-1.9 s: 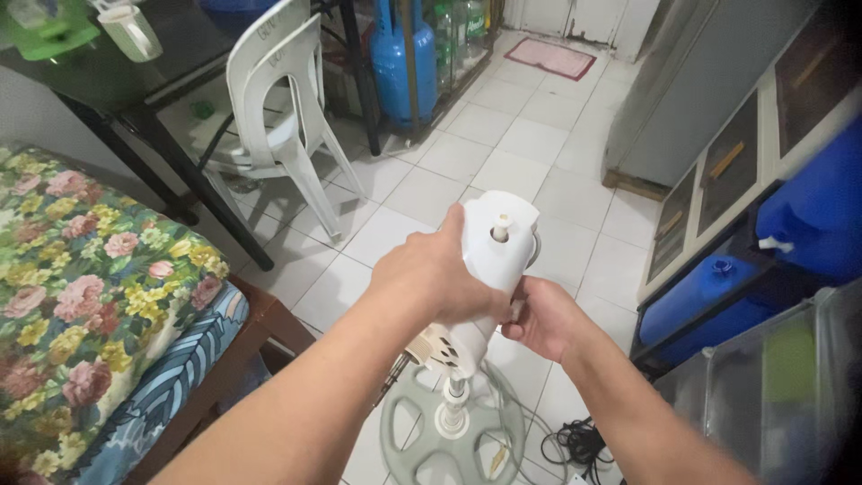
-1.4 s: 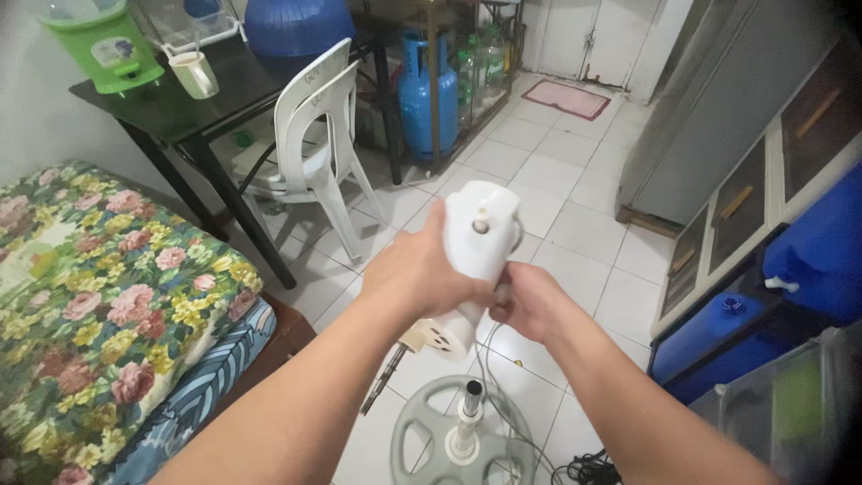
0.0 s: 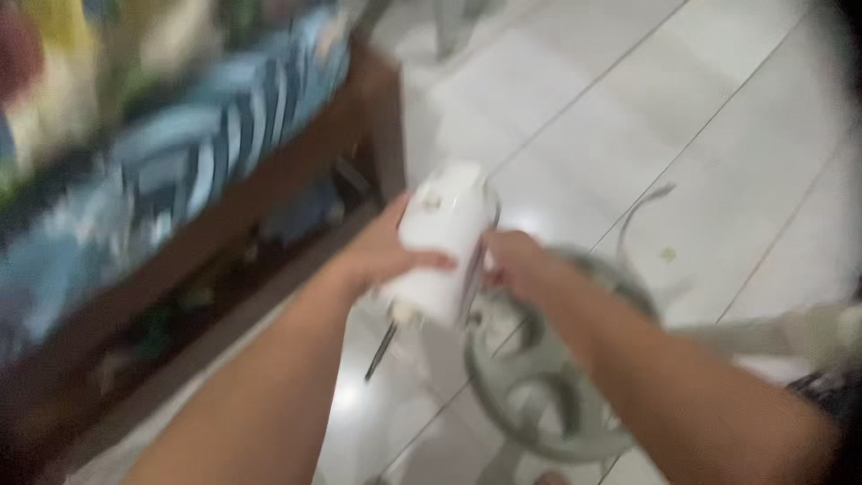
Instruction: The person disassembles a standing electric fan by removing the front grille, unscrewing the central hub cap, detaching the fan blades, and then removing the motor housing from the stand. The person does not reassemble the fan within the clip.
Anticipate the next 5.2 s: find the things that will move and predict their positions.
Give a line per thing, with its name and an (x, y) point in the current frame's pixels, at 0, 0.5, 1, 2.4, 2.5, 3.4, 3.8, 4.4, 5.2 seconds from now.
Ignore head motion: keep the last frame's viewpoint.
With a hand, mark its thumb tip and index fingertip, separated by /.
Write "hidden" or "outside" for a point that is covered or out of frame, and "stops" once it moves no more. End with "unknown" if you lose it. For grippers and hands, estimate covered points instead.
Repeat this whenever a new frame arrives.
white fan motor housing: (439, 253) (395, 307) (378, 308) outside stops
left hand: (448, 275)/(423, 207) (400, 307)/(381, 262) (377, 304)/(363, 272) (664, 285)/(684, 247) (777, 382)/(831, 254) (836, 388)/(835, 354) outside/(852, 346) (837, 430)/(848, 359) outside
right hand: (482, 245)/(477, 257) (439, 277)/(440, 286) (421, 287)/(419, 299) (633, 327)/(622, 306) outside outside outside outside outside

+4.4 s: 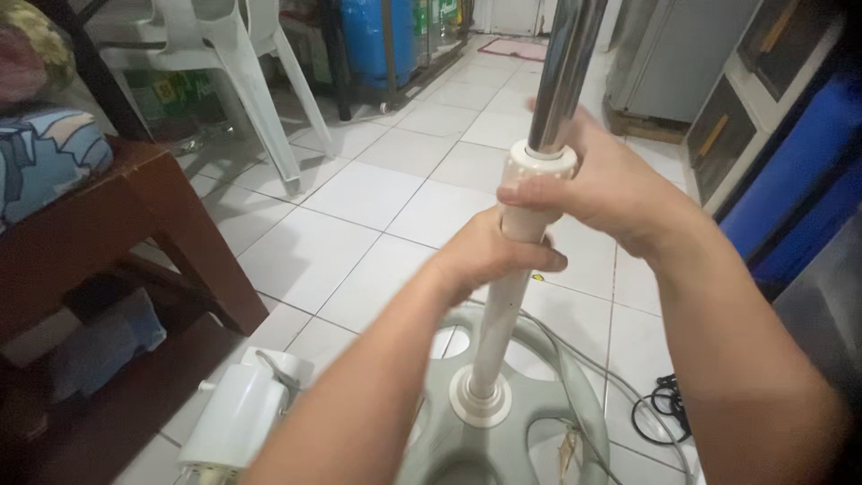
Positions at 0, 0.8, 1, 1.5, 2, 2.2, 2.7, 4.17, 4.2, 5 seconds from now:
white plastic locking collar: (537, 176) (527, 191) (534, 183) (535, 188) (542, 189) (540, 183) (543, 179) (547, 181) (546, 183) (557, 102)
left hand: (560, 267)/(558, 219) (537, 206)/(510, 154) (540, 213)/(560, 132) (563, 191)/(549, 136) (546, 207)/(530, 152) (567, 201)/(517, 130) (579, 206)/(533, 131) (588, 195)/(565, 137) (577, 196)/(556, 145) (596, 85)/(505, 60)
right hand: (509, 190)/(528, 104) (536, 233)/(525, 118) (548, 212)/(541, 91) (571, 192)/(543, 88) (567, 208)/(533, 102) (556, 228)/(519, 124) (557, 218)/(524, 115) (567, 232)/(518, 136) (569, 233)/(519, 136) (588, 159)/(564, 64)

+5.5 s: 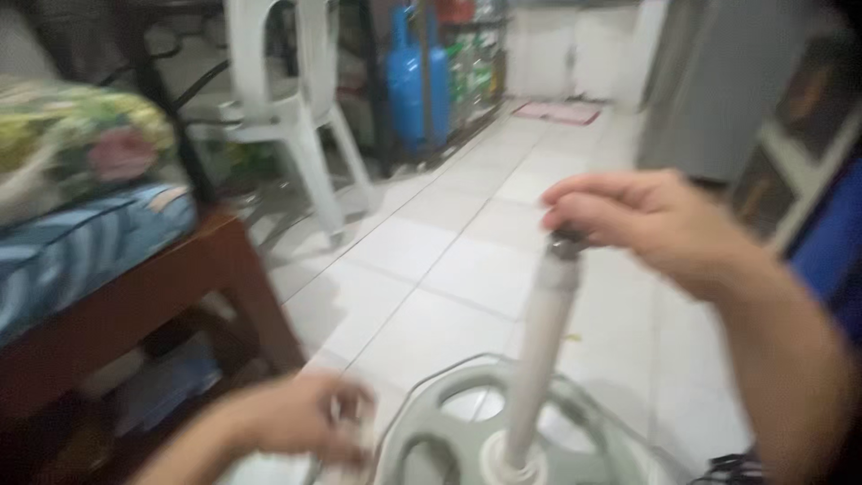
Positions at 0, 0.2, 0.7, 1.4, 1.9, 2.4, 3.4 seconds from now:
chrome extension tube: (566, 242) (584, 254) (566, 249) (566, 243) (576, 248) hidden hidden
left hand: (353, 455)/(364, 405) outside/(316, 470) (356, 454)/(347, 408) (601, 301)/(594, 289) (603, 310)/(588, 293) (587, 374)/(574, 341) (524, 478)/(524, 425)
right hand: (571, 218)/(550, 210) (572, 237)/(572, 234) (560, 198)/(537, 237) (562, 206)/(534, 198) (476, 192)/(464, 194) (586, 152)/(526, 173) (543, 210)/(522, 226)

